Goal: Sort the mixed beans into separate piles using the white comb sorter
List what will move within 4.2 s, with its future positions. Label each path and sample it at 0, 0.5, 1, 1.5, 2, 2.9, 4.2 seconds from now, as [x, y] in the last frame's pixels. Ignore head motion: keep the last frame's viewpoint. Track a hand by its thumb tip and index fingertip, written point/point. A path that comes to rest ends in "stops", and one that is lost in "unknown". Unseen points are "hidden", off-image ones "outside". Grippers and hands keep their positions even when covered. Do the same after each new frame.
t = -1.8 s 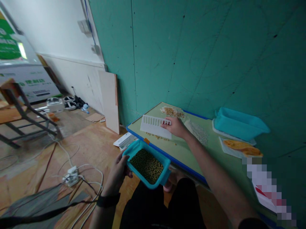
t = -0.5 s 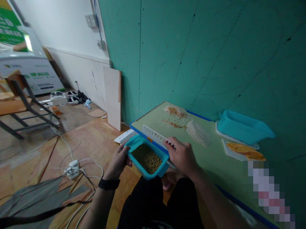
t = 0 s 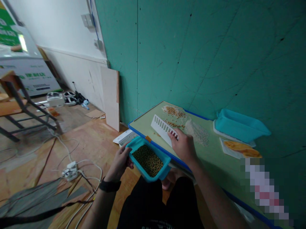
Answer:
white slotted comb sorter: [164, 130] [164, 130] [158, 137] [175, 133] [174, 133] [182, 143] [190, 137]
teal plastic tub of beans: [148, 160] [148, 160] [147, 159] [153, 164] [154, 164] [156, 166] [157, 169]
left hand: [133, 148]/[133, 141] [133, 148]/[134, 141] [133, 146]/[134, 140] [138, 149]/[137, 142] [139, 150]/[139, 143] [141, 151]/[142, 144] [142, 154]/[142, 147]
right hand: [170, 133]/[170, 135] [168, 132]/[168, 133] [165, 139]/[165, 141] [181, 135]/[181, 136] [181, 136]/[181, 138] [190, 145]/[190, 147] [198, 140]/[197, 139]

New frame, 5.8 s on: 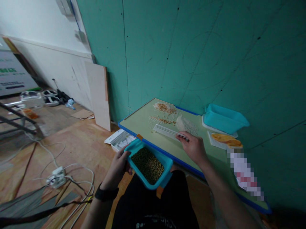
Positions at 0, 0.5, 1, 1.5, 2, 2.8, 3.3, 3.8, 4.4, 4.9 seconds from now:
white slotted comb sorter: [170, 133] [164, 135] [159, 147] [140, 133] [142, 123] [160, 128] [183, 133] [187, 125] [180, 123] [177, 123]
teal plastic tub of beans: [148, 165] [147, 164] [147, 162] [149, 170] [149, 179] stops
left hand: [133, 151]/[133, 144] [132, 150]/[132, 143] [131, 149]/[132, 143] [135, 155]/[134, 148] [139, 160]/[135, 155] [138, 161]/[135, 156] [138, 162]/[135, 157] [140, 161]/[138, 158] [138, 162]/[137, 157] [137, 162]/[135, 157]
right hand: [178, 136]/[176, 136] [172, 137]/[170, 137] [175, 152]/[170, 153] [146, 143]/[143, 140] [137, 130]/[138, 126] [164, 137]/[161, 135] [192, 143]/[189, 141] [192, 126]/[191, 129] [185, 122]/[184, 125] [181, 122]/[181, 124]

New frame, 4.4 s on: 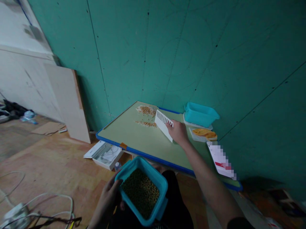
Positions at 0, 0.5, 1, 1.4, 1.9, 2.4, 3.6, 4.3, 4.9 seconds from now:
white slotted comb sorter: [164, 125] [161, 125] [155, 114] [149, 110] [146, 114] [147, 113] [143, 118] [141, 119] [138, 121]
teal plastic tub of beans: [142, 191] [141, 190] [139, 188] [139, 187] [139, 188] [139, 187] [138, 187] [135, 187] [132, 184]
left hand: [123, 174]/[123, 169] [123, 175]/[121, 168] [122, 174]/[121, 169] [122, 174]/[120, 169] [122, 173]/[119, 170] [122, 174]/[120, 169] [121, 173]/[119, 169] [118, 174]/[115, 169] [114, 173]/[114, 169]
right hand: [168, 124]/[168, 126] [165, 123]/[165, 126] [159, 113]/[161, 115] [153, 109]/[156, 111] [149, 112]/[153, 115] [150, 111]/[153, 112] [148, 115]/[150, 116] [144, 115]/[147, 116] [141, 117]/[145, 119]

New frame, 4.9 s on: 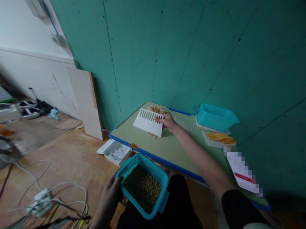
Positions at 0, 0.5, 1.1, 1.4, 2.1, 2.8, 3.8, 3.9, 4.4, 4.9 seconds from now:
white slotted comb sorter: [149, 122] [147, 124] [154, 128] [163, 135] [175, 146] [165, 143] [170, 133] [173, 126] [180, 128] [179, 131]
teal plastic tub of beans: [142, 186] [140, 180] [139, 176] [142, 177] [144, 175] [144, 174] [139, 169] [140, 168] [139, 176] [146, 179]
left hand: [125, 173]/[124, 168] [123, 168]/[122, 162] [121, 165]/[121, 159] [123, 168]/[123, 160] [126, 165]/[126, 156] [126, 164]/[125, 153] [122, 160]/[122, 154] [123, 161]/[122, 154] [121, 170]/[117, 161] [128, 172]/[125, 163]
right hand: [152, 118]/[156, 120] [150, 121]/[154, 122] [158, 128]/[162, 129] [169, 136]/[171, 138] [183, 150]/[183, 152] [171, 146]/[171, 145] [177, 136]/[178, 136] [178, 127]/[181, 130] [188, 127]/[189, 132] [187, 127]/[189, 132]

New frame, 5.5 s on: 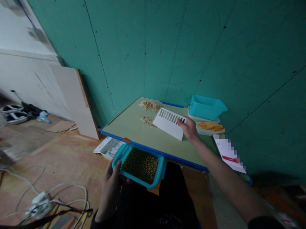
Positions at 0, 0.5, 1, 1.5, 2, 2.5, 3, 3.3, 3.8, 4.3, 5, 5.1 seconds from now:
white slotted comb sorter: [170, 123] [167, 124] [166, 124] [163, 126] [159, 124] [156, 124] [154, 126] [155, 127] [171, 131] [162, 141] [159, 135] [159, 136]
left hand: [123, 160]/[122, 156] [124, 165]/[121, 175] [126, 165]/[125, 164] [123, 161]/[129, 179] [121, 159]/[126, 176] [120, 158]/[126, 175] [120, 158]/[126, 173] [121, 158]/[125, 176] [122, 158]/[125, 174] stops
right hand: [177, 118]/[180, 123] [174, 119]/[177, 123] [174, 119]/[176, 124] [171, 121]/[174, 124] [166, 119]/[169, 122] [162, 118]/[165, 121] [160, 120]/[164, 122] [161, 121]/[165, 123] [179, 126]/[182, 129] [171, 139]/[175, 143] [166, 134]/[172, 139] [166, 135]/[172, 140]

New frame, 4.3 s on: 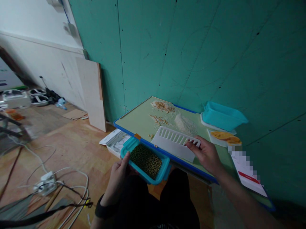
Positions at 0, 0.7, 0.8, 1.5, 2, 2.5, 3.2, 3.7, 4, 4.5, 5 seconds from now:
white slotted comb sorter: [175, 143] [172, 136] [172, 137] [167, 141] [168, 125] [163, 115] [160, 117] [159, 119] [158, 121] [156, 123] [157, 124]
right hand: [186, 142]/[188, 148] [181, 136]/[185, 143] [180, 138]/[185, 144] [175, 144]/[176, 147] [175, 127]/[178, 132] [168, 113]/[173, 118] [166, 113]/[170, 117] [166, 115]/[168, 117] [165, 116]/[167, 118] [163, 118]/[167, 120] [164, 119]/[167, 121]

